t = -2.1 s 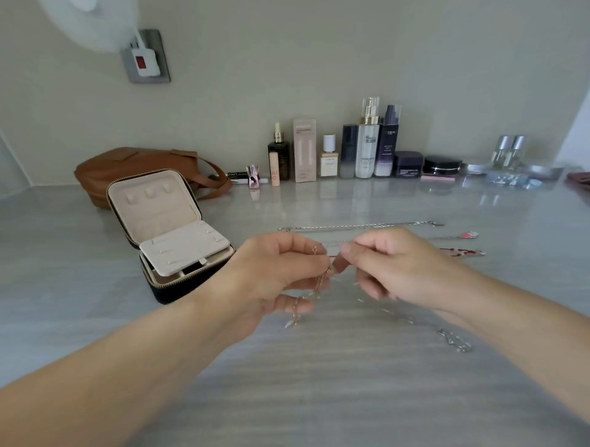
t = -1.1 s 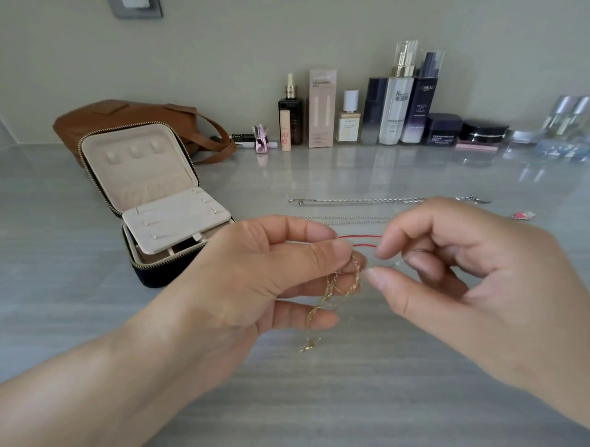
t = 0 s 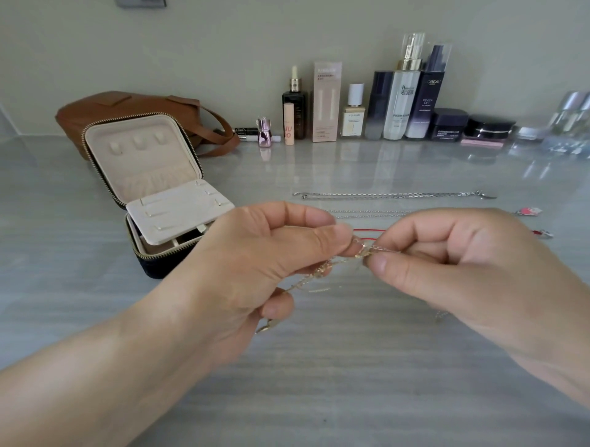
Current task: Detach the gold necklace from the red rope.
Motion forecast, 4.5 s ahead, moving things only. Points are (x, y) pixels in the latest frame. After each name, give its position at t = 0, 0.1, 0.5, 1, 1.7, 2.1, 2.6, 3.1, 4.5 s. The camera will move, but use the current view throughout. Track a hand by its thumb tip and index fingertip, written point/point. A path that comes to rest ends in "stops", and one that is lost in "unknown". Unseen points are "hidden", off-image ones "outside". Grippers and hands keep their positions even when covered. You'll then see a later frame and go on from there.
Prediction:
gold butterfly necklace tangled with a thin silver chain: (334, 263) (333, 265) (334, 261) (345, 268) (364, 267) (359, 277) (327, 273) (328, 285) (341, 258)
left hand: (353, 240)/(341, 228) (353, 240)/(338, 224) (356, 238)/(337, 219) (363, 244)/(336, 219) (396, 283)/(380, 268) (362, 271)/(370, 263) (335, 246)/(326, 257) (335, 236)/(344, 268) (348, 238)/(345, 248)
right hand: (346, 275)/(362, 266) (373, 274)/(363, 272) (367, 260)/(342, 243) (373, 264)/(365, 271) (346, 292)/(359, 280) (357, 286)/(351, 289) (355, 295)/(345, 295) (359, 322)/(329, 297) (353, 252)/(359, 263)

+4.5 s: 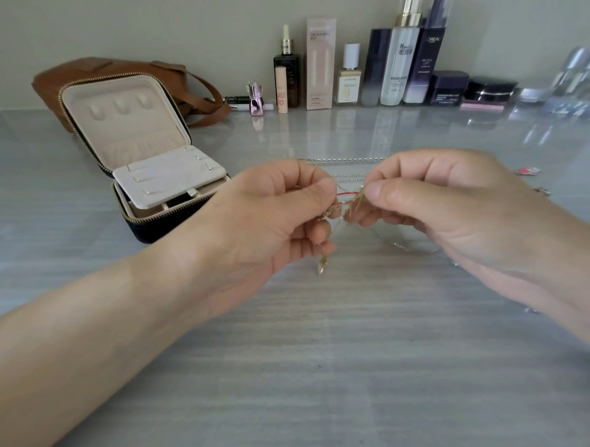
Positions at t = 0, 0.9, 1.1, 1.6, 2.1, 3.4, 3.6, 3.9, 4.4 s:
gold butterfly necklace tangled with a thin silver chain: (334, 212) (350, 207) (350, 208) (361, 215) (354, 237) (340, 215) (348, 207) (351, 202) (357, 206)
left hand: (341, 192)/(338, 201) (349, 189)/(342, 206) (359, 197)/(344, 204) (359, 192)/(362, 206) (371, 201)/(381, 211) (354, 215)/(347, 219) (350, 215)/(352, 218) (344, 199)/(349, 189) (366, 206)/(363, 222)
right hand: (347, 205)/(352, 215) (361, 213)/(350, 220) (363, 210)/(360, 218) (391, 222)/(399, 212) (361, 226)/(355, 225) (361, 188)/(356, 199) (377, 180)/(361, 193) (355, 194)/(352, 198) (349, 207)/(361, 226)

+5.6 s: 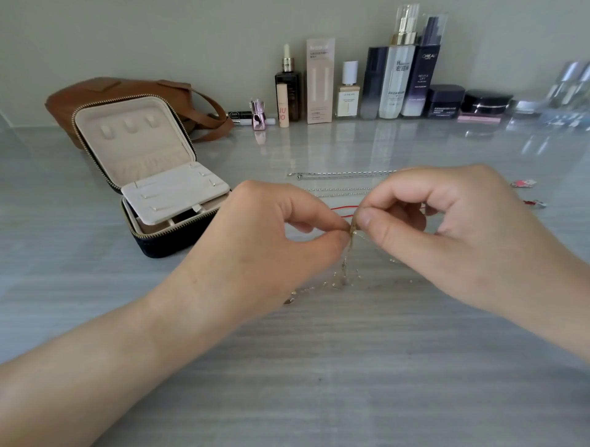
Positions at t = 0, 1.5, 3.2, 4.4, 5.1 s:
gold butterfly necklace tangled with a thin silver chain: (348, 244) (326, 256) (307, 237) (322, 245) (324, 251)
left hand: (371, 238)/(366, 231) (360, 218)/(352, 214) (306, 180)/(308, 195) (320, 179)/(326, 196) (323, 197)/(324, 212)
right hand: (359, 218)/(359, 238) (361, 212)/(363, 226) (328, 227)/(333, 225) (343, 219)/(329, 215) (369, 225)/(360, 222)

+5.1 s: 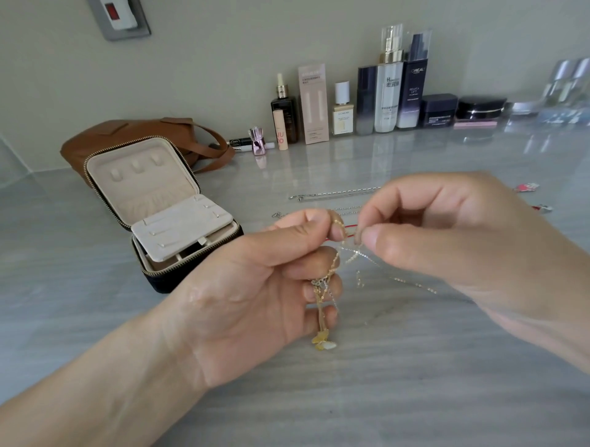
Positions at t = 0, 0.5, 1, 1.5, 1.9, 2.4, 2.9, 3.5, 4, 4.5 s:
gold butterfly necklace tangled with a thin silver chain: (324, 280) (333, 277) (326, 278) (328, 272) (328, 267) (343, 262) (351, 254) (345, 262) (346, 267) (342, 274)
left hand: (320, 225)/(321, 242) (339, 226)/(344, 247) (331, 215)/(337, 238) (332, 215)/(337, 250) (320, 217)/(326, 250) (321, 210)/(330, 238) (330, 216)/(340, 247) (346, 215)/(346, 245) (330, 214)/(346, 247) (333, 214)/(352, 247)
right hand: (364, 253)/(355, 251) (431, 232)/(427, 222) (389, 288)/(374, 286) (327, 261)/(338, 246) (359, 246)/(353, 240) (359, 244)/(350, 251) (363, 234)/(338, 222) (360, 252)/(327, 251) (365, 256)/(344, 272) (355, 291)/(344, 273)

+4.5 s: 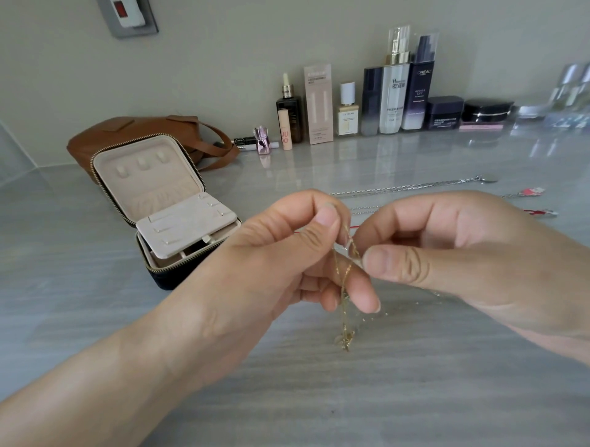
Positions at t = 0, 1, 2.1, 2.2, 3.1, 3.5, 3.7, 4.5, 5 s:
gold butterfly necklace tangled with a thin silver chain: (347, 275) (365, 262) (345, 260) (344, 256) (364, 268) (350, 267) (352, 276) (355, 255) (356, 253)
left hand: (339, 215)/(358, 248) (345, 229)/(342, 271) (338, 212)/(334, 242) (355, 221)/(341, 245) (341, 218)/(342, 247) (353, 245)/(343, 260) (362, 262)/(371, 273) (366, 251)/(377, 257) (362, 260)/(377, 253)
right hand: (360, 292)/(348, 274) (385, 251)/(367, 235) (373, 250)/(358, 249) (382, 236)/(374, 230) (382, 277)/(387, 240) (429, 263)/(409, 225) (421, 258)/(417, 217) (391, 248)/(409, 210) (397, 251)/(419, 201)

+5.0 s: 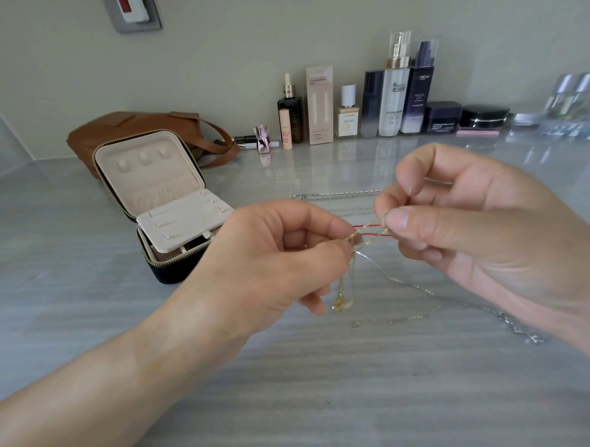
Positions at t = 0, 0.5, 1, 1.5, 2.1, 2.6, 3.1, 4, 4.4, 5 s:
gold butterfly necklace tangled with a thin silver chain: (355, 250) (351, 251) (328, 258) (326, 262) (343, 252) (364, 247) (353, 250) (336, 256) (335, 259) (322, 256)
left hand: (360, 257)/(375, 251) (361, 247)/(364, 252) (367, 264)/(357, 256) (340, 241)/(365, 259) (317, 219)/(359, 225) (354, 249)/(389, 209) (366, 275)/(384, 212) (328, 238)/(385, 219) (330, 239)/(385, 230) (319, 222)/(376, 236)
right hand: (394, 248)/(416, 201) (382, 249)/(397, 232) (343, 295)/(328, 276) (383, 217)/(363, 245) (360, 248)/(340, 228) (343, 235)/(351, 216) (466, 246)/(424, 230) (341, 275)/(323, 257) (345, 269)/(329, 260) (384, 230)/(389, 248)

